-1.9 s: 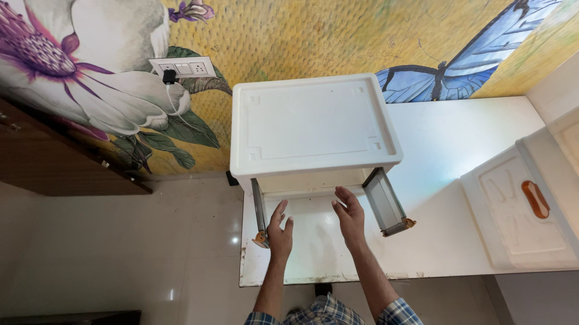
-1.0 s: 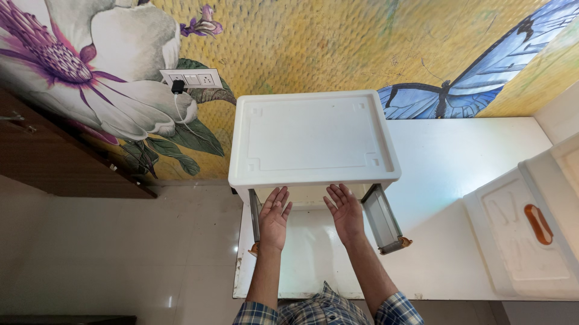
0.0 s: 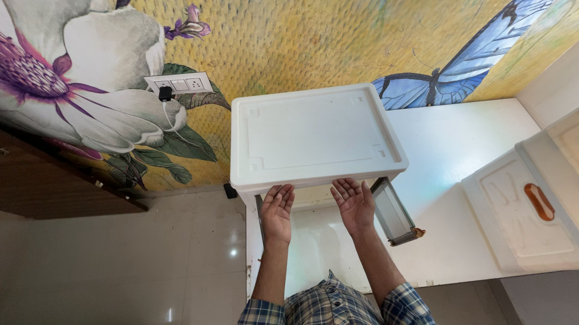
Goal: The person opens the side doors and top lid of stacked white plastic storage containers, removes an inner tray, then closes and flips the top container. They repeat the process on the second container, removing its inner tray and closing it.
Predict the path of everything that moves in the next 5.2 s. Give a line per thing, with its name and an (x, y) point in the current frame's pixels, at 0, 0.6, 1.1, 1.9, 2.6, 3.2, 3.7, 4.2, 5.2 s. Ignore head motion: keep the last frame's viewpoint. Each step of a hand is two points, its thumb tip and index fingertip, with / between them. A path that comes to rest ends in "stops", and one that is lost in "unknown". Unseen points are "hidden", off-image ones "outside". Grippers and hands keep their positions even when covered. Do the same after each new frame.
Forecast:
white plastic container lid: (314, 134) (310, 127) (307, 128) (308, 123) (307, 125) (310, 123) (317, 118) (316, 119) (288, 96)
left hand: (279, 196)/(280, 185) (267, 181)/(266, 170) (262, 167)/(255, 158) (263, 164)/(256, 155) (262, 159)/(258, 154) (235, 154)/(232, 139) (247, 160)/(241, 138) (241, 153)/(240, 140) (240, 116)/(245, 108)
right hand: (365, 182)/(347, 179) (360, 169)/(356, 157) (353, 155)/(352, 151) (351, 154)/(352, 151) (354, 156)/(353, 154) (364, 151)/(358, 148) (372, 155)/(367, 151) (362, 147)/(353, 144) (324, 106)/(316, 106)

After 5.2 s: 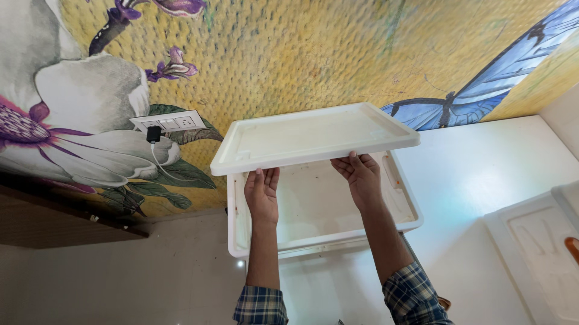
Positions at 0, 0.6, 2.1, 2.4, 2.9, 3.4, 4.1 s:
white plastic container lid: (310, 138) (292, 122) stops
left hand: (257, 170)/(262, 158) (283, 150)/(283, 140) (291, 253)/(297, 242) (293, 262)/(299, 255) (286, 269)/(293, 258) (288, 276)/(292, 259) (288, 278)/(293, 256)
right hand: (356, 152)/(345, 152) (352, 143)/(346, 139) (367, 243)/(360, 237) (365, 254)/(358, 247) (368, 257)/(358, 246) (367, 260)/(357, 247) (357, 261)/(345, 246)

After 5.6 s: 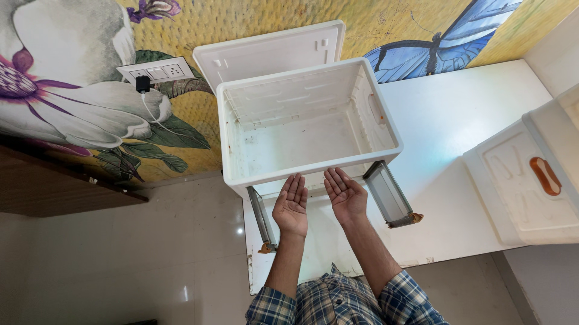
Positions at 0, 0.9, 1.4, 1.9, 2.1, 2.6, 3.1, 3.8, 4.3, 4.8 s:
white rectangular rim frame: (306, 120) (306, 120) (306, 120) (319, 122) stops
left hand: (283, 191)/(291, 175) (289, 190)/(296, 176) (283, 192)/(287, 177) (277, 193)/(279, 179) (273, 194)/(276, 180) (272, 193)/(277, 179) (271, 194)/(276, 180) (271, 193)/(275, 180) (266, 193)/(264, 182) (266, 196)/(259, 181)

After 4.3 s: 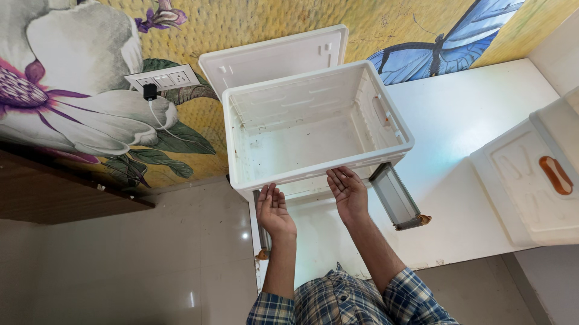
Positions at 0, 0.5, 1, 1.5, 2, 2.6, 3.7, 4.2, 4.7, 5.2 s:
white rectangular rim frame: (313, 123) (316, 121) (313, 119) (312, 120) (313, 120) (319, 120) (328, 120) stops
left hand: (268, 197)/(266, 186) (268, 199)/(262, 185) (268, 197)/(258, 182) (260, 192)/(255, 177) (255, 184)/(251, 175) (269, 167)/(259, 162) (257, 169)/(246, 156) (250, 169)/(245, 159) (252, 169)/(245, 157) (261, 169)/(243, 156)
right hand: (345, 176)/(340, 167) (343, 177)/(342, 165) (339, 178)/(336, 165) (345, 173)/(342, 162) (373, 160)/(380, 145) (377, 146)/(384, 137) (401, 143)/(419, 127) (399, 138)/(419, 118) (400, 134)/(417, 112) (415, 125)/(413, 119)

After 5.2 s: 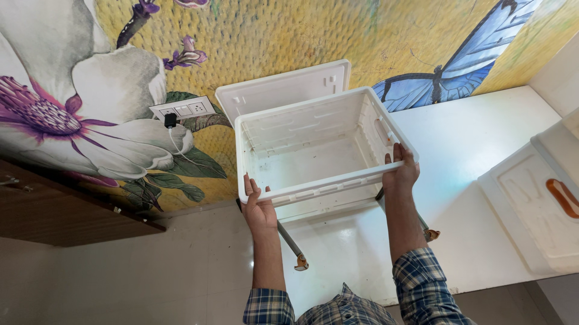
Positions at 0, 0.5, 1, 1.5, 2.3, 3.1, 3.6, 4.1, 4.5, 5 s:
white rectangular rim frame: (321, 144) (322, 144) (319, 139) (321, 141) (327, 142) (325, 138) (309, 119) (300, 91) (306, 91) (306, 91)
left hand: (259, 191)/(243, 179) (258, 192)/(243, 179) (252, 185)/(240, 173) (237, 166)/(244, 167) (250, 151)/(251, 150) (246, 149)/(248, 141) (199, 137)/(226, 126) (205, 125)/(223, 111) (213, 125)/(228, 114) (252, 145)/(256, 139)
right hand: (409, 152)/(408, 146) (404, 153)/(409, 147) (399, 155)/(409, 147) (413, 138)/(406, 139) (397, 125)/(398, 125) (394, 122)/(393, 121) (425, 95)/(385, 104) (406, 83)/(374, 83) (392, 81)/(369, 83) (387, 110)/(370, 110)

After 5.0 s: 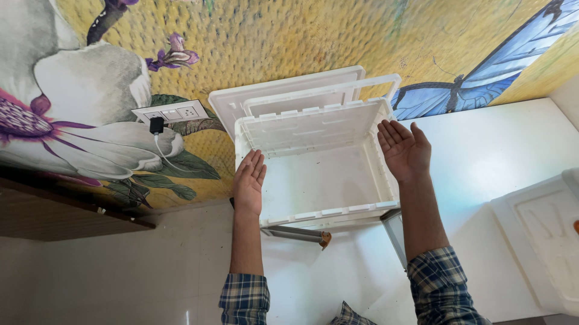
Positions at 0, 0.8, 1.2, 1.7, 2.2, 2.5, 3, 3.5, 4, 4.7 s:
white folding door panel: (329, 221) (332, 220) (328, 227) (330, 234) (329, 223) (326, 217) (324, 215) (320, 200) stops
gray door with orange handle: (297, 235) (297, 235) (297, 235) (297, 235) (286, 253) (294, 232) (293, 220) (288, 204) (293, 209) (293, 209)
gray door with orange handle: (396, 238) (396, 238) (396, 238) (396, 238) (401, 230) (399, 232) (394, 236) (351, 194) (350, 200) (350, 200)
left hand: (248, 163)/(252, 152) (297, 226)/(278, 212) (293, 233)/(272, 231) (273, 236)/(266, 228) (268, 217)/(250, 204) (267, 209)/(246, 195) (267, 208)/(248, 192) (270, 203)/(247, 188) (272, 198)/(249, 182) (270, 162)/(250, 142)
right hand: (415, 125)/(392, 121) (373, 214)/(387, 196) (371, 219)/(386, 209) (387, 220)/(394, 205) (395, 202)/(407, 182) (380, 204)/(404, 175) (374, 205)/(393, 202) (369, 194)/(386, 192) (366, 188)/(379, 175) (370, 149)/(388, 122)

